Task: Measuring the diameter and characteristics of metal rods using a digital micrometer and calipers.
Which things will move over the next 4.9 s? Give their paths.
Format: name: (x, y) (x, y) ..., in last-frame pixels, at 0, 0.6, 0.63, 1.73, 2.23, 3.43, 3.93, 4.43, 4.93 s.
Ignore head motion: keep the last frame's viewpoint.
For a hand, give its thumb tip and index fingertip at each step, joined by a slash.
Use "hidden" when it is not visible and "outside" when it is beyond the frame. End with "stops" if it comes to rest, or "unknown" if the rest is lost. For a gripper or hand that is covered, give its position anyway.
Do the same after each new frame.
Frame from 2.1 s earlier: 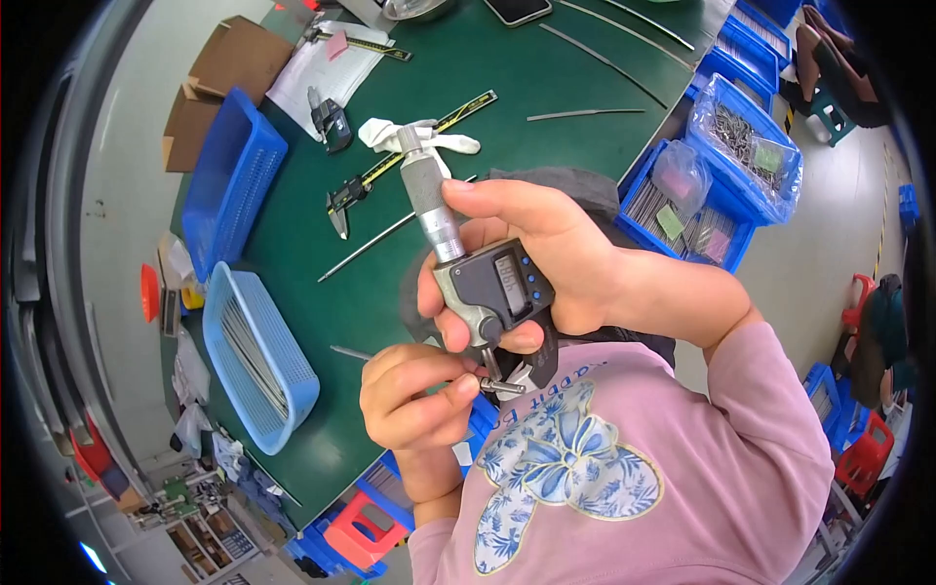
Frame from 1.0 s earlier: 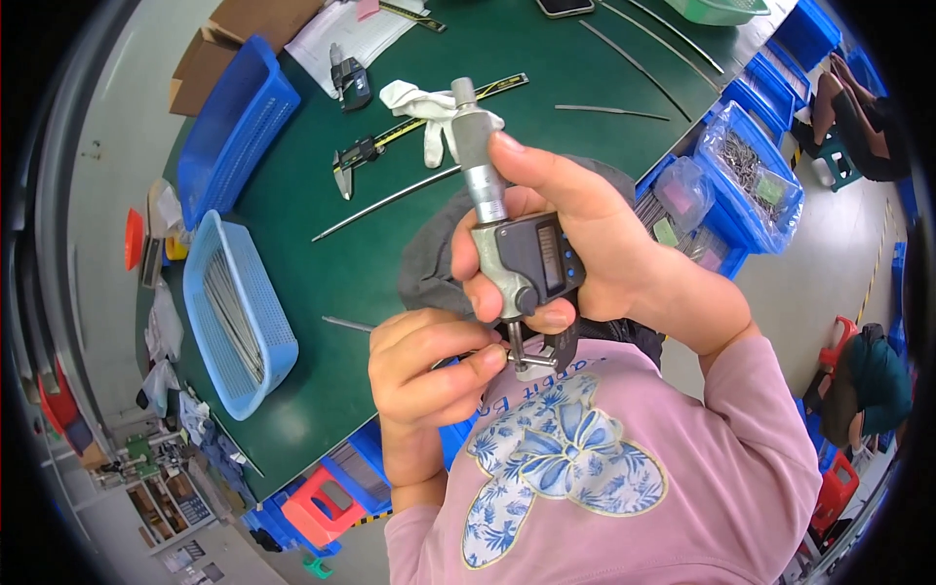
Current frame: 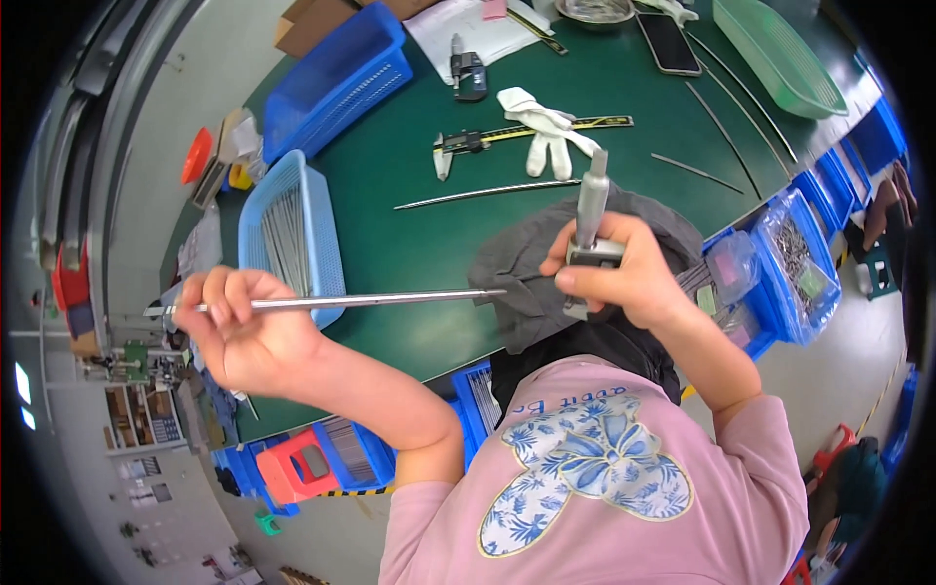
grey digital micrometer: (589, 249) (586, 246) (587, 248) (599, 233) (599, 229) (601, 241) (652, 188) (788, 252) (750, 222)
long steel rod: (329, 301) (385, 261) (394, 263) (449, 291) (481, 280) (520, 292) (397, 177) (339, 90) (342, 81)
left hand: (170, 316)/(186, 313) (470, 274)/(481, 253) (470, 274)/(481, 256) (524, 326)/(528, 304) (523, 325)/(526, 304) (518, 335)/(520, 317) (451, 210)/(462, 213) (299, 129)/(299, 126) (411, 142)/(416, 134)
right hand: (561, 275)/(561, 254) (544, 289)/(548, 251) (546, 288)/(550, 252) (628, 143)/(559, 230) (638, 137)/(553, 231) (631, 155)/(558, 241) (686, 134)/(625, 166) (816, 224)/(785, 214) (778, 200)/(744, 188)

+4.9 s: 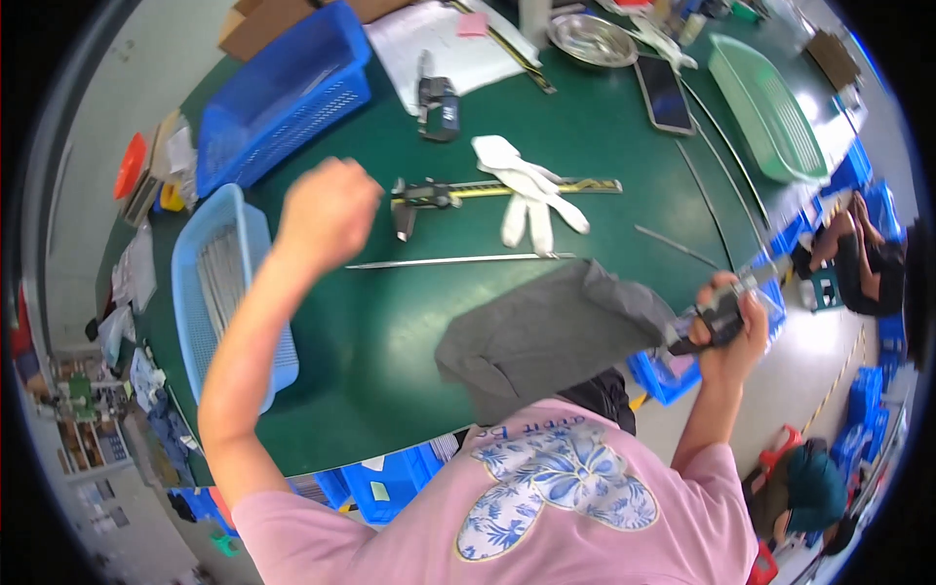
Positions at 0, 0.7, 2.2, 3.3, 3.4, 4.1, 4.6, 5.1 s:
grey digital micrometer: (720, 310) (691, 332) (683, 392) (662, 414) (662, 416) (639, 408) stops
long steel rod: (461, 259) (418, 274) (489, 471) (507, 455) (509, 453) (529, 449) (530, 458) (535, 455)
left hand: (359, 198)/(365, 188) (430, 280)/(445, 269) (520, 454)/(521, 436) unknown
right hand: (752, 294)/(719, 275) (702, 326)/(681, 307) (759, 325)/(654, 382) (733, 332)/(622, 414) (730, 334)/(619, 414) (697, 329)/(587, 406) (689, 315)/(599, 399) (690, 323)/(592, 406)

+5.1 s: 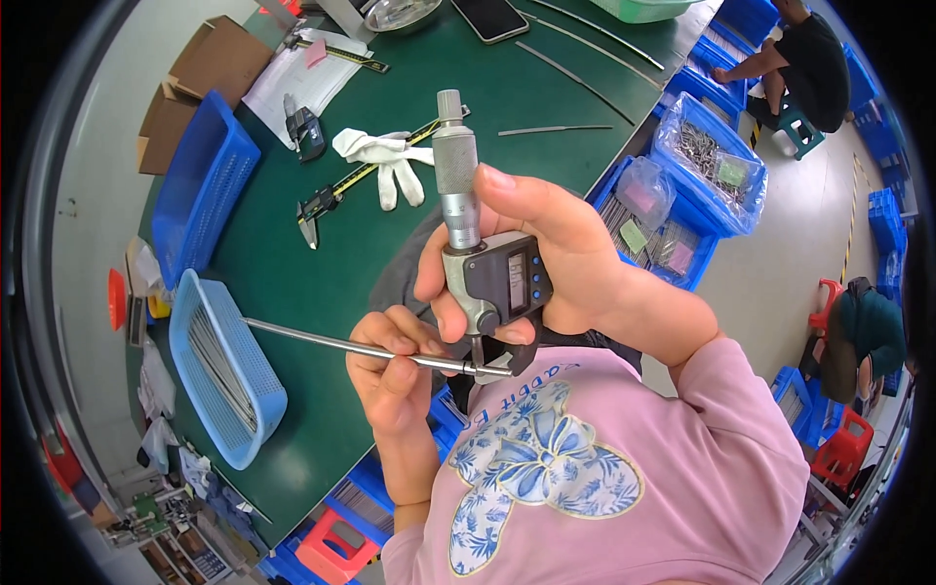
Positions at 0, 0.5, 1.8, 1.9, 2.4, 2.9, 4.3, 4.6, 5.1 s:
grey digital micrometer: (481, 263) (489, 259) (466, 158) (478, 151) (488, 210) (507, 249) (477, 277) (476, 280) (492, 274)
long steel rod: (377, 351) (377, 354) (397, 324) (399, 331) (355, 339) (362, 372) (376, 367) stops
left hand: (401, 366)/(405, 344) (403, 370)/(407, 347) (385, 437)/(393, 437) (379, 435)/(393, 436) (373, 323)/(357, 274) (401, 370)/(404, 359) (410, 371)/(412, 361) (406, 373)/(408, 364) (418, 373)/(417, 360)
right hand: (486, 154)/(430, 287) (502, 154)/(435, 277) (441, 154)/(434, 144) (449, 154)/(445, 141) (448, 231)/(455, 204) (534, 134)/(455, 253) (485, 163)/(432, 297) (479, 170)/(429, 302) (500, 162)/(439, 291)

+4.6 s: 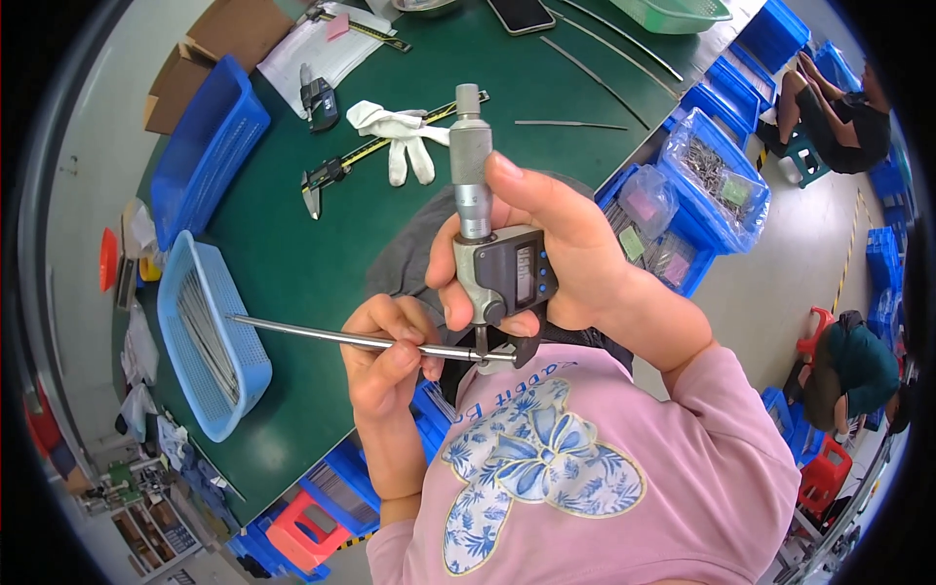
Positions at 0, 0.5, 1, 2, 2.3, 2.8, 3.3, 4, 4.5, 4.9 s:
grey digital micrometer: (490, 256) (507, 251) (498, 253) (501, 256) (504, 251) (503, 254) (503, 254) (505, 174) (606, 190) (599, 147)
long steel rod: (374, 342) (374, 341) (378, 341) (379, 344) (378, 347) (380, 343) (376, 344) (334, 265) (193, 130) hidden
left hand: (405, 349)/(407, 340) (417, 349)/(416, 337) (410, 349)/(409, 337) (406, 357)/(409, 343) (406, 359)/(409, 344) (406, 354)/(408, 341) (405, 356)/(408, 342) (403, 275)/(397, 274) (194, 110)/(197, 116) (245, 116)/(253, 111)
right hand: (505, 146)/(439, 275) (526, 142)/(450, 264) (518, 145)/(443, 271) (515, 150)/(445, 274) (520, 150)/(449, 266) (526, 144)/(449, 271) (518, 155)/(448, 269) (538, 104)/(459, 166) (640, 140)/(585, 159) (631, 115)/(576, 120)

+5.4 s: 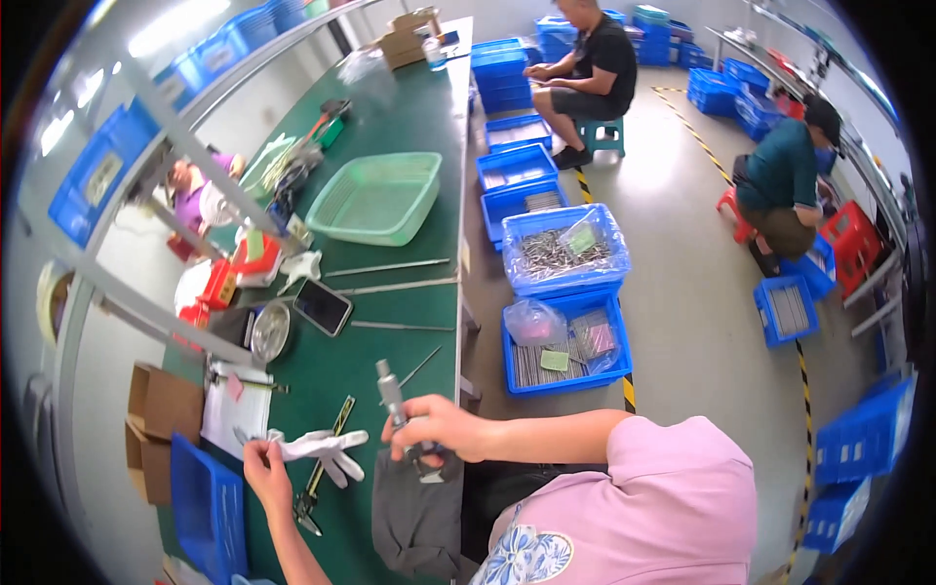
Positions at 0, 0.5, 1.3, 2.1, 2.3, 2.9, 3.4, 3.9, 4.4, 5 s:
grey digital micrometer: (402, 424) (340, 454) (346, 440) (347, 496) (346, 498) (346, 503) (343, 501) (350, 473) (357, 435) (353, 514)
white glove: (319, 449) (333, 467) (353, 490) (371, 524) (386, 536) (411, 532) (434, 528) (398, 511) (285, 462) (285, 462)
left hand: (277, 445)/(275, 453) (327, 475)/(316, 465) (343, 514)/(348, 495) (388, 550)/(373, 544) (398, 563)/(384, 558) (388, 563)/(374, 548) (393, 553)/(388, 531) (369, 536)/(356, 539) (334, 505)/(335, 465) (343, 543)/(355, 518)
right hand: (394, 441)/(386, 439) (352, 479)/(346, 458) (322, 382)/(325, 446) (322, 423)/(321, 500) (320, 431)/(324, 511) (315, 440)/(320, 511) (312, 446)/(325, 519) (335, 422)/(323, 478) (368, 381)/(325, 418) (370, 459)/(351, 451)

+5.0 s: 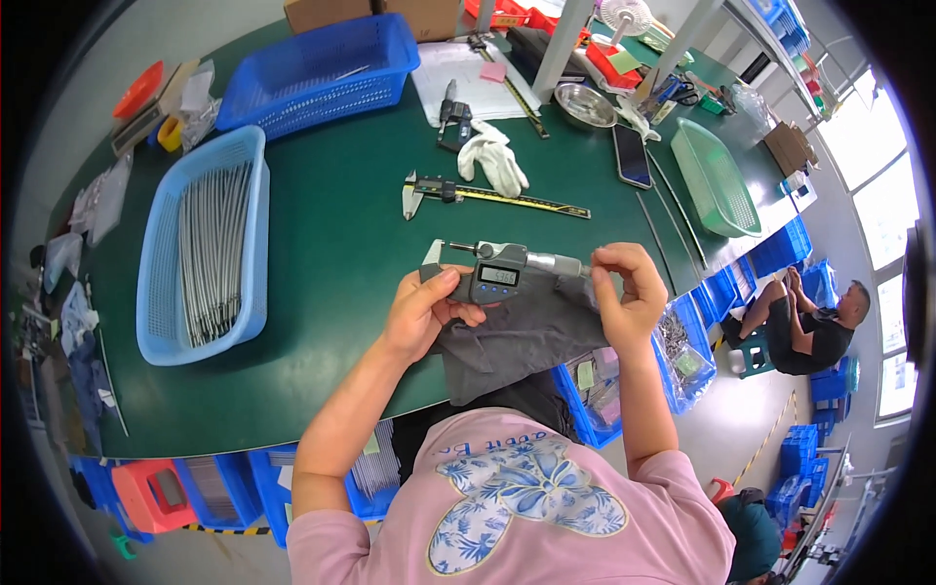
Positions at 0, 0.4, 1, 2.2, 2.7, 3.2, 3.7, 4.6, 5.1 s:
grey digital micrometer: (502, 269) (499, 293) (508, 308) (508, 309) (505, 305) stops
left hand: (448, 268)/(481, 269) (444, 285)/(476, 291) (454, 300)/(480, 306) unknown
right hand: (592, 273)/(603, 252) (585, 297)/(588, 299) (587, 317)/(596, 311) (583, 323)/(592, 317) (587, 316)/(588, 311) (578, 323)/(587, 314) (577, 321)/(584, 310) (508, 338)/(492, 327) (495, 326)/(486, 321)

